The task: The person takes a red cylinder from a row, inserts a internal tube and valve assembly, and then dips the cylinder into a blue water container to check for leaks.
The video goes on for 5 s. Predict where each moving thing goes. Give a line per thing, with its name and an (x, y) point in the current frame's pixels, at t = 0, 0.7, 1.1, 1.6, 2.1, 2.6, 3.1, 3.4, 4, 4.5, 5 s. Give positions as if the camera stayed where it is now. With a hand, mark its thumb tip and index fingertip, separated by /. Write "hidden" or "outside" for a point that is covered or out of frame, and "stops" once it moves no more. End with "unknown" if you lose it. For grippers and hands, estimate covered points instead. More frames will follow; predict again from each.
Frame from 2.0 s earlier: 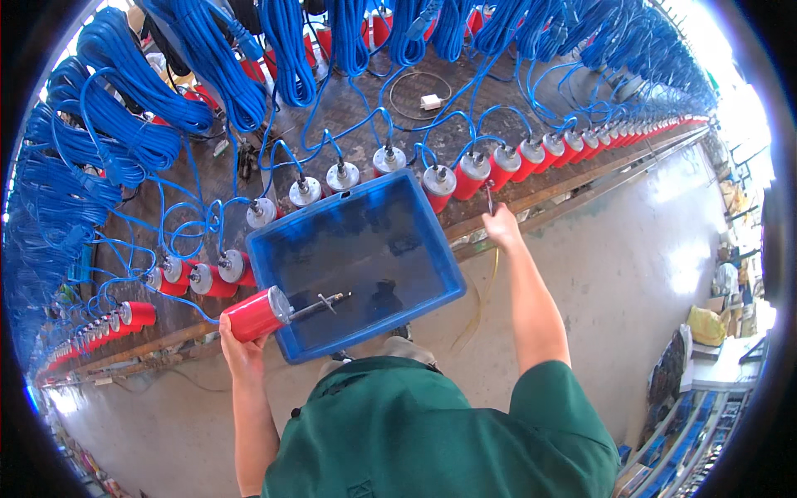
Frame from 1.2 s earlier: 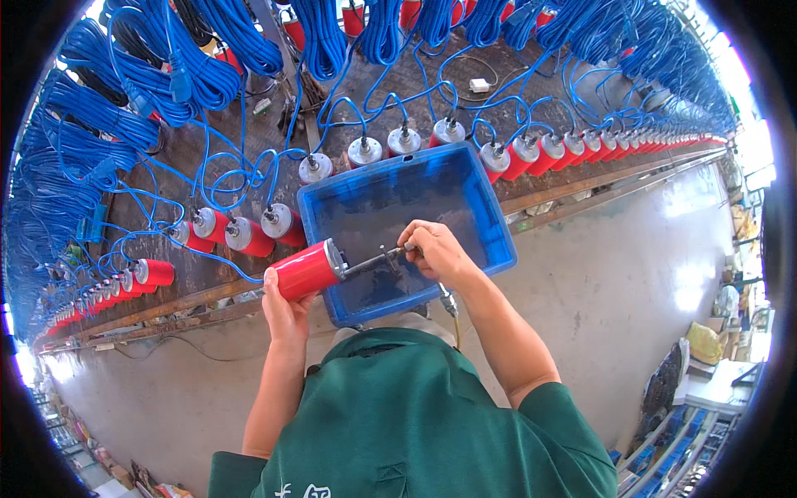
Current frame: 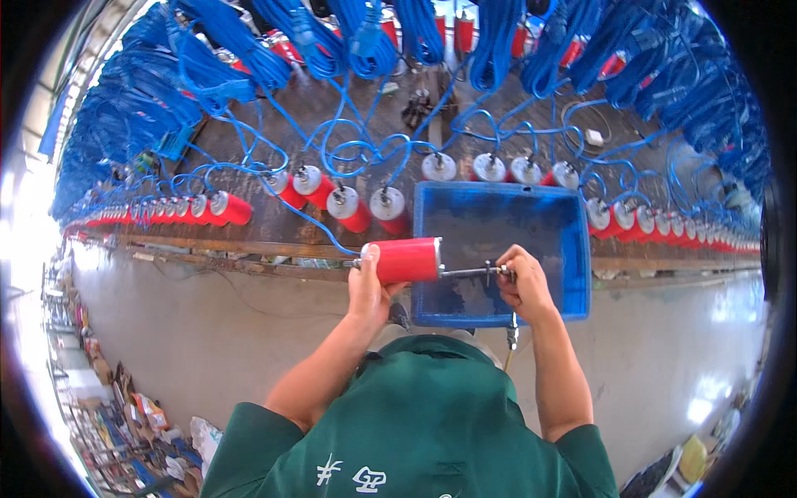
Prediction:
red cylinder with blue cord: (405, 260) (493, 262) (472, 254) stops
metal tube and valve assembly: (473, 271) (552, 291) (529, 270) (522, 280) stops
metal air chuck with yellow hose: (513, 320) (614, 287) (618, 292) (609, 253) stops
left hand: (369, 241)/(387, 243) (473, 237)/(465, 234) (456, 230)/(450, 234) (445, 254)/(432, 246) (454, 283)/(442, 263) (459, 289)/(453, 269) unknown
right hand: (508, 261)/(503, 260) (611, 292)/(613, 300) (621, 303)/(624, 299) (609, 273)/(612, 252) (606, 271)/(613, 256) (585, 272)/(587, 257) stops

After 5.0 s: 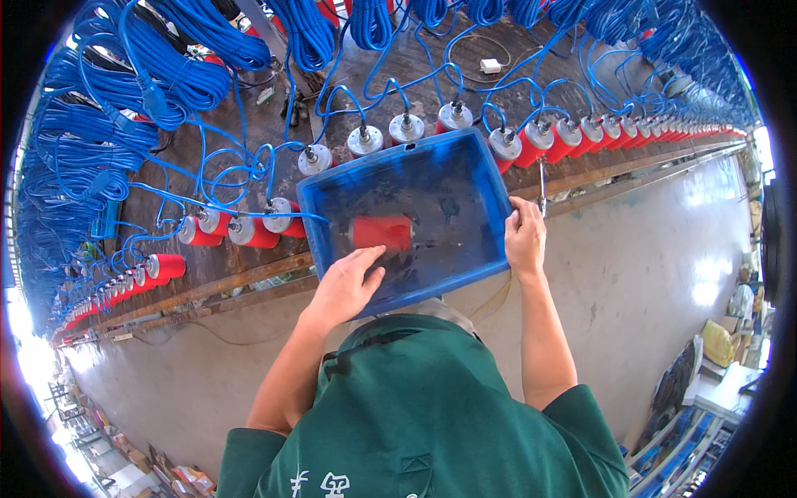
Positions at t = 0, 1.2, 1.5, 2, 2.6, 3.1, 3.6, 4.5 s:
red cylinder with blue cord: (381, 233) (387, 235) (376, 235) (340, 248) (319, 258) stops
metal tube and valve assembly: (436, 245) (430, 243) (428, 243) (396, 246) (373, 248) (386, 248) (379, 252) (379, 253)
left hand: (382, 267)/(382, 244) (373, 248)/(395, 206) (356, 251)/(386, 201) (329, 272)/(351, 214) (323, 279)/(319, 224) (329, 279)/(327, 223) (326, 280)/(327, 224) (321, 281)/(325, 225)
right hand: (516, 209)/(515, 195) (509, 209)/(509, 193) (508, 209)/(510, 193) (407, 231)/(423, 234) (387, 243)/(386, 232) (407, 243)/(404, 229) (399, 251)/(384, 235) (398, 253)/(379, 237)

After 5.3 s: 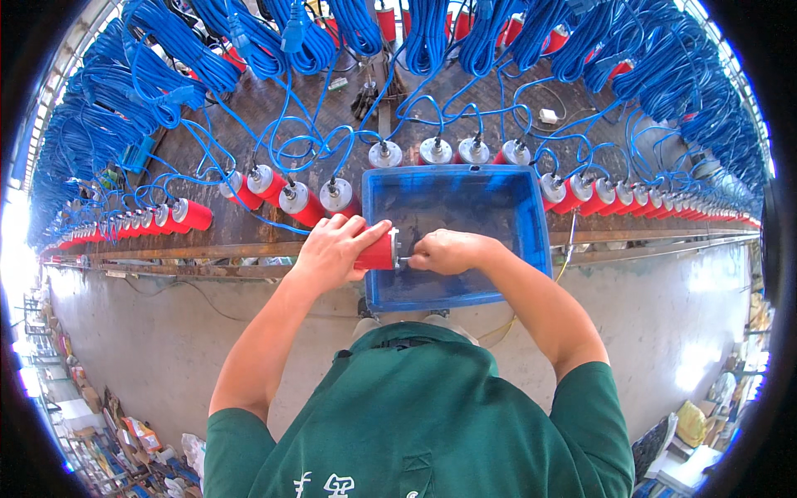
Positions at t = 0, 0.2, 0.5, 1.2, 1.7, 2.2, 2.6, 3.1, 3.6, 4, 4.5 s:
red cylinder with blue cord: (371, 249) (372, 250) (374, 250) (371, 251) (254, 251) (222, 213) (224, 210) (214, 211) stops
metal tube and valve assembly: (408, 259) (411, 259) (420, 229) (414, 237) (466, 237) (479, 257) (460, 257) (456, 258) (450, 266) (446, 264) (454, 267)
left hand: (361, 269)/(387, 217) (360, 269)/(388, 218) (361, 267)/(389, 218) (350, 248)/(351, 237) (258, 246)/(242, 240) (232, 206)/(212, 197) (233, 207)/(210, 191) (240, 200)/(239, 197) (237, 178)/(228, 175) (212, 157)/(209, 151) (259, 191)/(234, 179)
right hand: (415, 263)/(428, 260) (419, 265)/(427, 255) (412, 246)/(423, 231) (396, 257)/(398, 234) (447, 244)/(453, 237) (464, 255)/(469, 252) (444, 253)/(450, 250) (443, 260)/(449, 256) (437, 266)/(443, 262) (433, 264)/(439, 260) (444, 270)/(448, 265)

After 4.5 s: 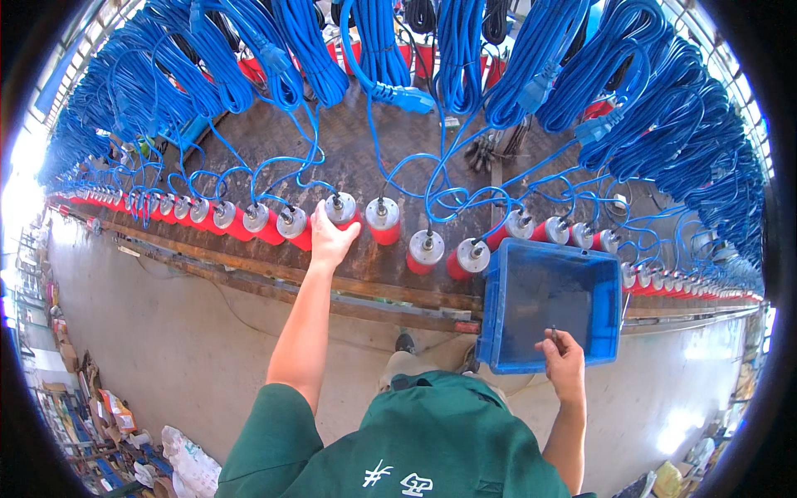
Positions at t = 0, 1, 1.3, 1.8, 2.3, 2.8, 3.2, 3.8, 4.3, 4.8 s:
red cylinder with blue cord: (342, 213) (474, 329) (492, 322) stops
metal tube and valve assembly: (554, 336) (558, 329) (555, 333) (532, 338) stops
left hand: (357, 218)/(325, 195) (436, 310)/(432, 302) (455, 297)/(455, 296) (452, 296)/(455, 294) (453, 295)/(456, 294) stops
right hand: (547, 339)/(547, 333) (570, 340)/(567, 330) (567, 338)/(560, 328) (542, 342)/(539, 332) (540, 341)/(534, 331) (547, 331)/(546, 322) (553, 322)/(546, 333) (552, 318)/(548, 343) (543, 333)/(545, 330) (547, 327)/(542, 315)

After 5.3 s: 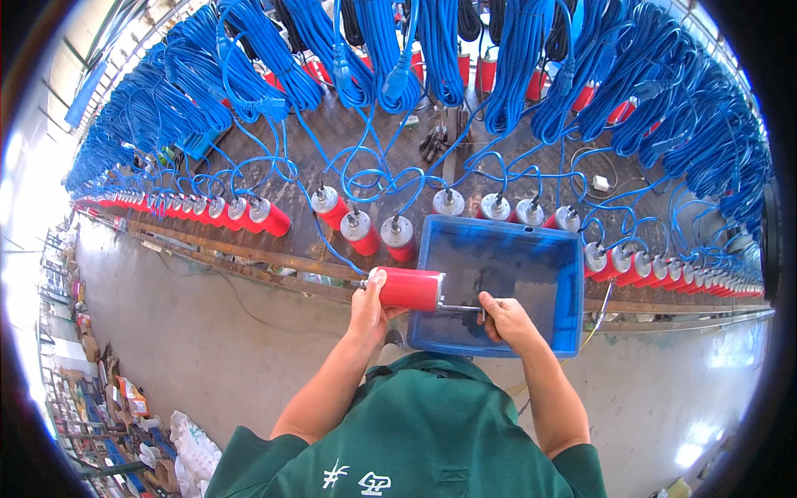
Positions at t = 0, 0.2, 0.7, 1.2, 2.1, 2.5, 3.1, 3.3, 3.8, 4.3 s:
metal air chuck with yellow hose: (604, 304) (604, 304) (604, 304) (604, 304) (604, 304) (604, 304) (603, 292) (619, 301) (538, 355) (504, 355)
left hand: (379, 267)/(396, 271) (378, 267)/(394, 270) (377, 266)/(395, 269) (376, 263)/(390, 266) (369, 261)/(384, 262) (369, 261)/(381, 262) (363, 260)/(377, 261) (362, 262)/(377, 262) (372, 262)/(388, 263) (377, 264)/(390, 265)
right hand: (479, 297)/(482, 316) (482, 313)/(484, 297) (477, 307)/(478, 310) (478, 300)/(475, 292) (473, 316)/(473, 289) (495, 301)/(499, 283) (595, 299)/(603, 299) (614, 303)/(617, 291) (524, 296)/(518, 297) (503, 292)/(492, 296)

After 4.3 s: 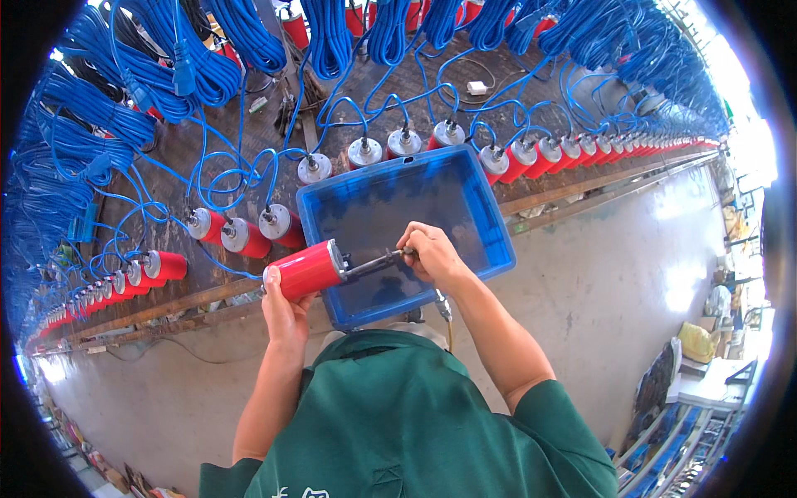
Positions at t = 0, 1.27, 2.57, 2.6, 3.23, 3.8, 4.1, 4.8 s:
red cylinder with blue cord: (306, 270) (399, 238) (388, 244) stops
metal tube and valve assembly: (375, 263) (440, 245) hidden hidden hidden (434, 250) stops
metal air chuck with yellow hose: (440, 296) (552, 222) (538, 199) stops
left hand: (270, 263)/(287, 257) (367, 223)/(358, 224) (360, 271)/(350, 255) (361, 273)/(352, 255) (354, 269)/(352, 259) (364, 278)/(367, 265) (371, 285)/(370, 271) (368, 289)/(367, 275)
right hand: (410, 234)/(401, 242) (556, 234)/(560, 230) (484, 284)/(485, 280) (474, 300)/(474, 296) (426, 409)/(421, 400) (509, 241)/(505, 228) (497, 224)/(503, 205) (493, 228)/(499, 206)

